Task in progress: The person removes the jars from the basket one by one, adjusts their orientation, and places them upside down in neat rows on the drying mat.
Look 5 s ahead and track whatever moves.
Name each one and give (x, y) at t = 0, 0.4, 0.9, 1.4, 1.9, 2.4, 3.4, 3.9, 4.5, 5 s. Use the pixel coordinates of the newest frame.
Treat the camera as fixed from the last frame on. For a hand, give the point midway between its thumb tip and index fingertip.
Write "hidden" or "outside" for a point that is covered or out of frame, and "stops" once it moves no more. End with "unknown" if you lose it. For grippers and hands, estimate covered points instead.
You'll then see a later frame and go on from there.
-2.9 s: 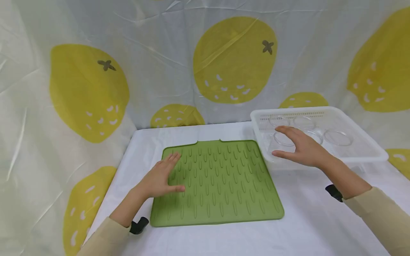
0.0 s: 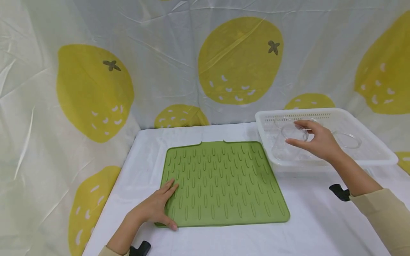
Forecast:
clear glass jar: (288, 142) (289, 140) (289, 139) (288, 139) (280, 144) (268, 153) (255, 165) (251, 168) (248, 173) (244, 173)
right hand: (297, 133) (299, 129) (301, 126) (298, 125) (288, 133) (277, 141) (261, 154) (257, 157) (251, 163) (249, 165)

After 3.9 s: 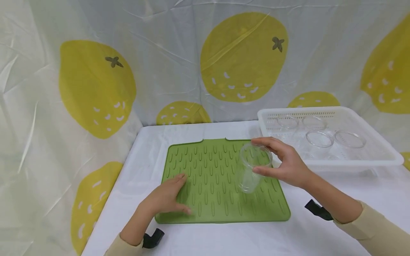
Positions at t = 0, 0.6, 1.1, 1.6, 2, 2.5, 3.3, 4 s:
clear glass jar: (252, 167) (248, 171) (245, 172) (244, 172) (242, 171) (237, 166) (240, 164) (237, 164)
left hand: (193, 193) (240, 168) (251, 165) (252, 164) (251, 163) (245, 157) (247, 156) (235, 156)
right hand: (258, 156) (253, 162) (250, 163) (248, 164) (251, 163) (251, 173) (242, 179) (253, 176)

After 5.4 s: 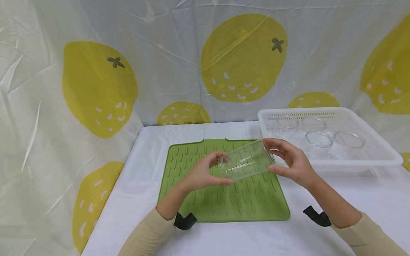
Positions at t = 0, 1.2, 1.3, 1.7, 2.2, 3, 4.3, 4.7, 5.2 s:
clear glass jar: (246, 161) (249, 159) (248, 159) (247, 161) (246, 162) (244, 164) (217, 157) (202, 148) (197, 144)
left hand: (235, 170) (247, 174) (248, 175) (248, 174) (246, 174) (216, 183) (185, 197) stops
right hand: (271, 155) (260, 145) (258, 146) (256, 149) (256, 150) (254, 152) (222, 145) (206, 135) (201, 131)

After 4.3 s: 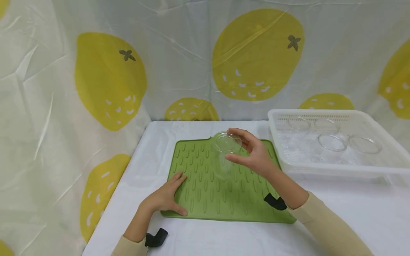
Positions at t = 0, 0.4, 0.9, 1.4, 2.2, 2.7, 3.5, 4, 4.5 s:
clear glass jar: (226, 155) (212, 145) (206, 141) (203, 141) (197, 142) stops
right hand: (232, 143) (216, 132) (210, 129) (206, 128) (201, 132) (200, 132) (210, 132) (230, 137) (258, 146)

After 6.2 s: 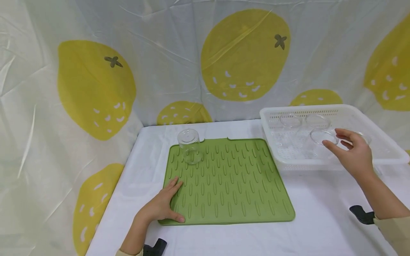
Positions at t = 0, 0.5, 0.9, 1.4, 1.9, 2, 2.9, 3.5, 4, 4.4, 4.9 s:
clear glass jar: (317, 146) (317, 146) (317, 146) (316, 146) (316, 146) (316, 145) (316, 142) (310, 138) (303, 137) (294, 142) (280, 152)
right hand: (336, 136) (334, 132) (330, 133) (329, 135) (329, 135) (329, 135) (331, 129) (327, 126) (319, 126) (309, 132) (294, 145)

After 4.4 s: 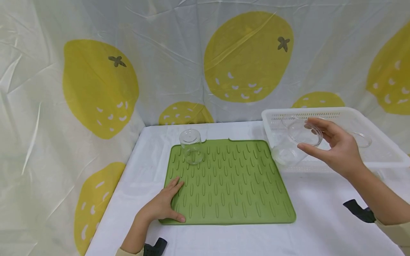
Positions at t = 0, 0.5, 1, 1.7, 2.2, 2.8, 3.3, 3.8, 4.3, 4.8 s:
clear glass jar: (295, 144) (281, 154) (270, 162) (257, 181) (254, 184) (253, 187) (250, 186) (249, 186) (247, 184) (241, 176)
right hand: (310, 134) (296, 146) (283, 156) (266, 173) (263, 177) (259, 178) (257, 178) (256, 178) (256, 177) (252, 184)

